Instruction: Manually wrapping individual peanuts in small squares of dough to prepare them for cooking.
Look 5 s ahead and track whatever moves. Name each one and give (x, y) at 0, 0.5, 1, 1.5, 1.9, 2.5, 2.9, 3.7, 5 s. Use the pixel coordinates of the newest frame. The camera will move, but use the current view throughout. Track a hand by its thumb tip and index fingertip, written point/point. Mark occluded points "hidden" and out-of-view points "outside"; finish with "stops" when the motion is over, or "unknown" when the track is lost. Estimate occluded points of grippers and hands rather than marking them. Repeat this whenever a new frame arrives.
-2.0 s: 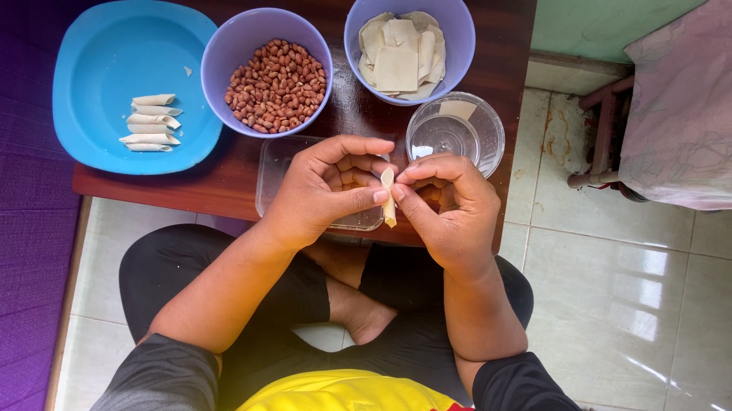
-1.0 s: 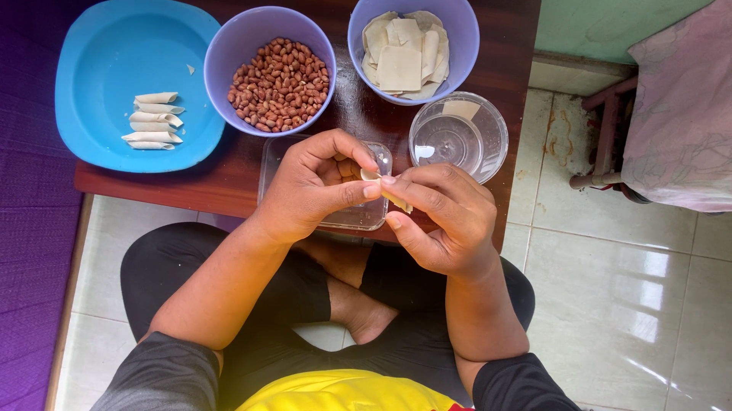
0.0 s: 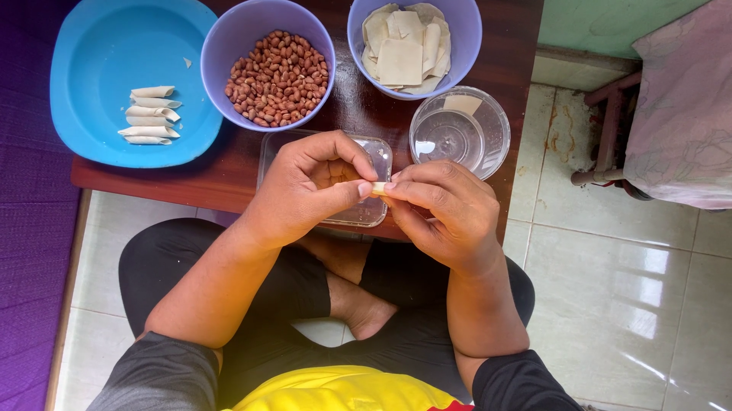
small rolled dough wrapper: (390, 191) (378, 195) (371, 193) (365, 194) (368, 197) (380, 195) (379, 195) (380, 192) (382, 174)
left hand: (370, 190)/(367, 177) (362, 190)/(366, 179) (354, 191)/(358, 177) (356, 201)/(354, 177) (358, 204)/(354, 181) (360, 202)/(358, 193) (351, 193)/(353, 188) (358, 191)/(364, 184) (362, 194)/(364, 178)
right hand: (392, 183)/(389, 190) (381, 185)/(377, 191) (373, 185)/(365, 190) (371, 189)/(359, 188) (370, 192)/(360, 190) (363, 195)/(370, 188) (362, 193)/(370, 191) (368, 191)/(374, 187) (372, 192)/(405, 129)

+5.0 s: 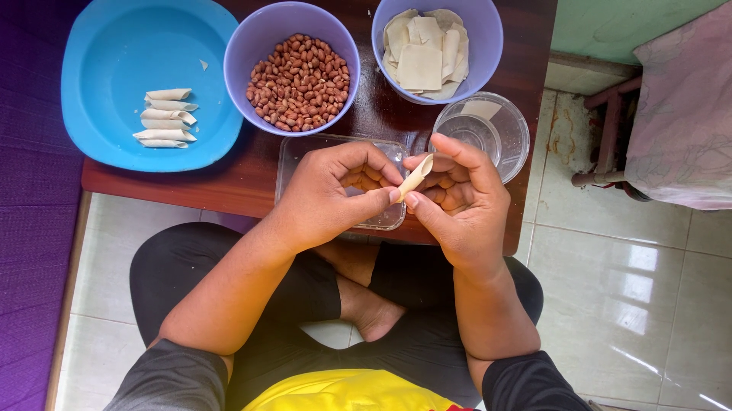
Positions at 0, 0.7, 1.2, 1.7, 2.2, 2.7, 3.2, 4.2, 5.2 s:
small rolled dough wrapper: (414, 179) (409, 177) (407, 174) (405, 177) (408, 176) (409, 178) (409, 176) (388, 168) (386, 171)
left hand: (394, 199)/(396, 183) (393, 199)/(397, 179) (393, 202)/(400, 172) (394, 202)/(399, 173) (398, 200)/(404, 170) (404, 206)/(409, 169) (404, 207)/(411, 171) (394, 185)/(392, 155) (390, 186)/(378, 160)
right hand: (403, 197)/(437, 134) (402, 195)/(438, 133) (403, 195)/(436, 137) (403, 195)/(429, 141) (407, 190)/(433, 138) (409, 190)/(435, 140) (410, 190)/(435, 142) (405, 191)/(425, 153) (407, 178)/(414, 179)

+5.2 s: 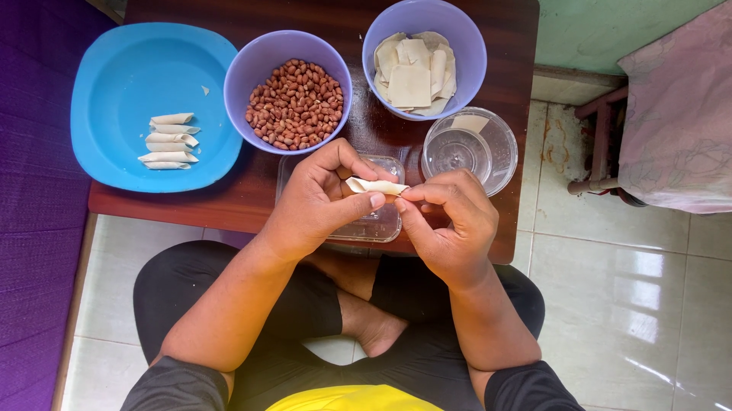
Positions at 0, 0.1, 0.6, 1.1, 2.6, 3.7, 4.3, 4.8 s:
left hand: (382, 201)/(370, 177) (383, 198)/(370, 177) (384, 199)/(374, 180) (388, 204)/(383, 188) (383, 201)/(389, 187) (385, 200)/(390, 187) (385, 195)/(390, 181) (385, 198)/(391, 180)

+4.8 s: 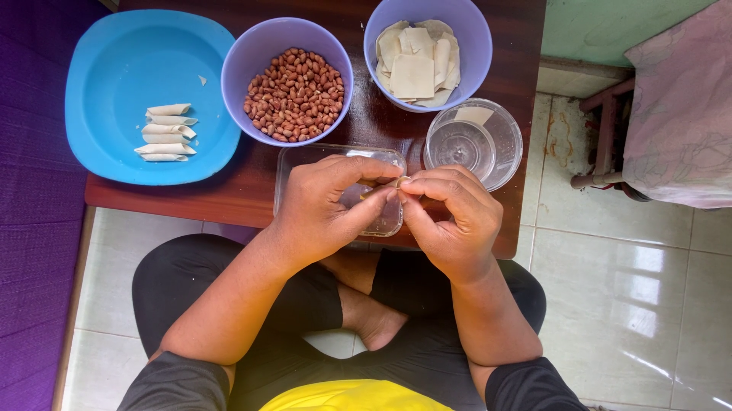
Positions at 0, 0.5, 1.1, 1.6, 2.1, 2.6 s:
small rolled dough wrapper: (383, 187) (382, 187) (385, 187) (358, 200) (329, 219) (305, 226)
left hand: (388, 191)/(395, 173) (394, 188)/(402, 171) (386, 196)/(394, 146) (361, 223)/(358, 172) (325, 225)/(317, 210) (304, 234)/(293, 181)
right hand: (400, 183)/(401, 189) (404, 181)/(400, 187) (384, 204)/(389, 177) (373, 210)/(380, 194) (333, 229)/(341, 199) (315, 239)/(307, 226)

